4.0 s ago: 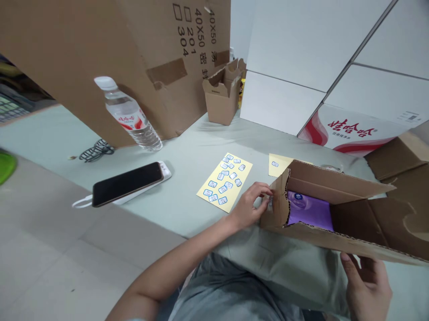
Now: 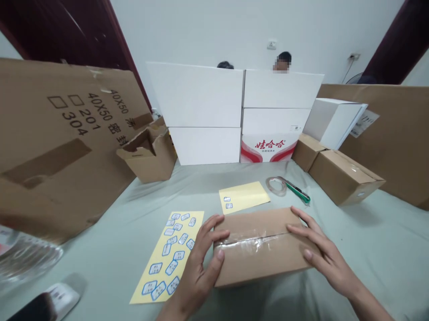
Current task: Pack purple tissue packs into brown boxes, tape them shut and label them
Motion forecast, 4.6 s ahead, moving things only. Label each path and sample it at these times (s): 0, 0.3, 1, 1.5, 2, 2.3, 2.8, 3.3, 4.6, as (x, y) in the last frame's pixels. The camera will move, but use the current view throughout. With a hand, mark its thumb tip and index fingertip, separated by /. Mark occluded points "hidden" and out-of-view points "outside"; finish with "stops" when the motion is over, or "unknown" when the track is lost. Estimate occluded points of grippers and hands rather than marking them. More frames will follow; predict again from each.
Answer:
brown cardboard box with purple tissue pack: (261, 245) (271, 243) (269, 238) (267, 244) (261, 252) (260, 252) (264, 252) (271, 247) (267, 247)
roll of clear tape: (276, 185) (276, 185) (284, 183) (282, 222) (275, 235) (277, 235) (271, 231) (277, 232) (288, 233)
left hand: (217, 251)/(226, 238) (232, 258)/(252, 239) (244, 247)/(258, 234) (258, 242)/(265, 246) (270, 249)/(256, 254) (262, 246)/(257, 255) (252, 243)/(253, 256) (257, 252)/(256, 258) (250, 238)/(246, 252)
right hand: (306, 246)/(290, 229) (290, 191)/(287, 186) (294, 188)/(289, 191) (284, 238)/(283, 235) (276, 251)/(269, 251) (277, 256)/(265, 247) (290, 245)/(284, 238) (286, 211)/(286, 215) (306, 235)/(293, 220)

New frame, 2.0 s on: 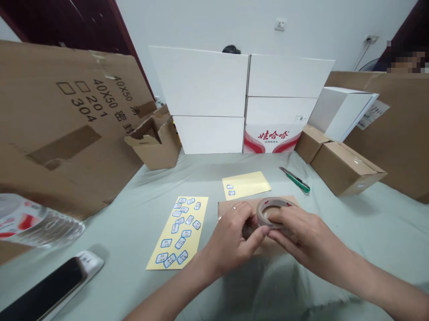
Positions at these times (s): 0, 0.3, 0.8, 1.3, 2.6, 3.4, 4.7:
brown cardboard box with purple tissue pack: (260, 228) (259, 228) (263, 228) (269, 225) (266, 225) (267, 223) (262, 222)
roll of clear tape: (273, 215) (275, 215) (271, 212) (276, 213) (286, 215) (307, 212) (282, 212)
left hand: (269, 227)/(255, 230) (261, 224)/(257, 231) (252, 220)/(253, 231) (257, 229)/(256, 234) (250, 218)/(247, 228) (242, 212)/(241, 222) (263, 239)/(264, 224)
right hand: (274, 228)/(268, 228) (275, 232)/(265, 225) (287, 225)/(282, 219) (285, 196)/(285, 199) (302, 216)/(291, 202) (312, 217)/(306, 206) (280, 215)/(269, 209)

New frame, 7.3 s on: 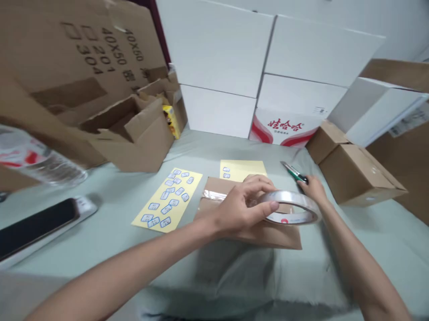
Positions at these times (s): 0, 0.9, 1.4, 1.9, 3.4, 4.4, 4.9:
brown cardboard box with purple tissue pack: (249, 214) (236, 216) (243, 220) (243, 220) (243, 213) (250, 250) (258, 247)
roll of clear tape: (290, 208) (308, 209) (278, 168) (242, 181) (285, 178) stops
green utility knife: (296, 175) (280, 173) (277, 178) (275, 182) stops
small blue-and-white label sticker: hidden hidden hidden hidden hidden (142, 192) (172, 192)
left hand: (280, 206)/(282, 202) (276, 201)/(284, 199) (239, 160)/(249, 167) (219, 173)/(231, 181) (207, 231)/(201, 179) (228, 269)/(207, 192) (188, 197)/(185, 190)
right hand: (296, 176)/(297, 174) (287, 172)/(268, 177) unknown

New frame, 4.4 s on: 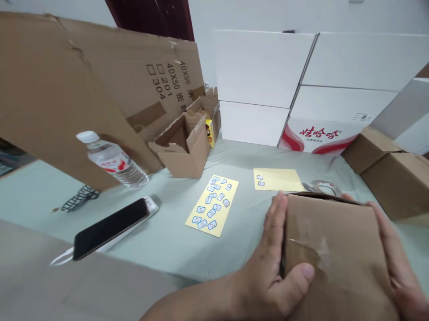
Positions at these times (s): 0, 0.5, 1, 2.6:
small blue-and-white label sticker: (220, 196) (220, 196) (245, 197) (355, 318)
left hand: (306, 275)/(278, 199) (231, 201)/(227, 195) (237, 194)/(238, 203) (300, 281)/(287, 222)
right hand: (361, 256)/(368, 204) (362, 248)/(371, 201) (364, 249)/(373, 200) outside/(385, 287)

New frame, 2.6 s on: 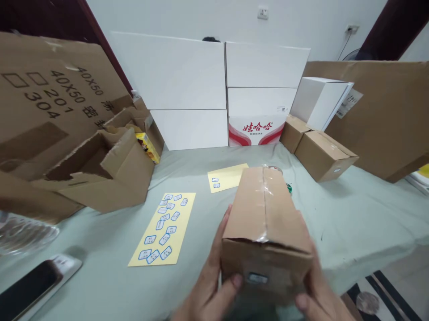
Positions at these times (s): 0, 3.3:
left hand: (238, 267)/(228, 217) (115, 170)/(95, 170)
right hand: (288, 299)/(297, 238) (288, 184)/(289, 177)

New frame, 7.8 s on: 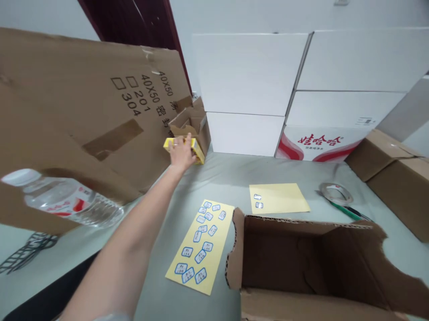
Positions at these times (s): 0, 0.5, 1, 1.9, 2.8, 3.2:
brown cardboard box with notched flaps: (315, 267) (315, 267) (315, 267) (343, 278) (331, 284) (312, 265)
yellow snack box: (186, 148) (211, 133) (362, 272) (307, 281) (307, 281) hidden
left hand: (195, 155)/(190, 137) (197, 159)/(185, 118) outside/(189, 284) (258, 296)/(263, 285) (274, 305)/(278, 271) (253, 259)/(273, 239)

